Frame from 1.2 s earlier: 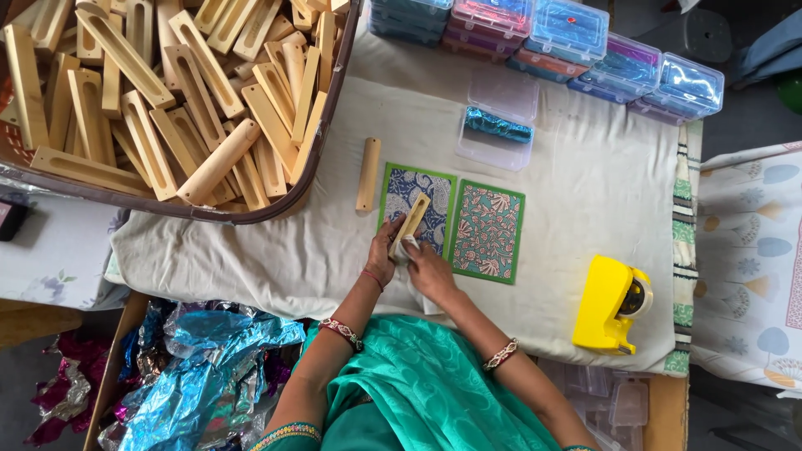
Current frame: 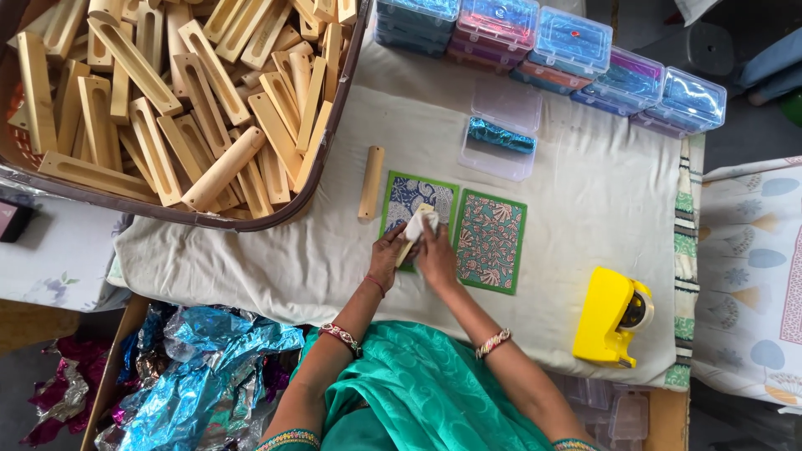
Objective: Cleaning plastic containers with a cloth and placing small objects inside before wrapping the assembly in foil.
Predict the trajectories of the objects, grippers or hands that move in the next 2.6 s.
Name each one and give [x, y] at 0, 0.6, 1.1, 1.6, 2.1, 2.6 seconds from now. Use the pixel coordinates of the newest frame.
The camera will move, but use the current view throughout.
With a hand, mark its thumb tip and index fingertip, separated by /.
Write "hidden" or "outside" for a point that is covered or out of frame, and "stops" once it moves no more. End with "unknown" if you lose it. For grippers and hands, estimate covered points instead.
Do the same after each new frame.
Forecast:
slotted wooden block: [412, 237] [419, 235] [422, 244] [411, 220] [416, 221] [432, 234]
small white cloth: [420, 225] [433, 224] [439, 230] [421, 257] [454, 264] [454, 224]
left hand: [404, 234]/[408, 224] [420, 236]/[427, 229] [421, 222]/[432, 247] [403, 213]/[420, 225] [406, 215]/[418, 223] [440, 241]/[441, 242]
right hand: [422, 240]/[425, 216] [440, 206]/[450, 191] [443, 208]/[456, 194] [409, 271]/[417, 248] [461, 252]/[464, 236] [455, 198]/[449, 198]

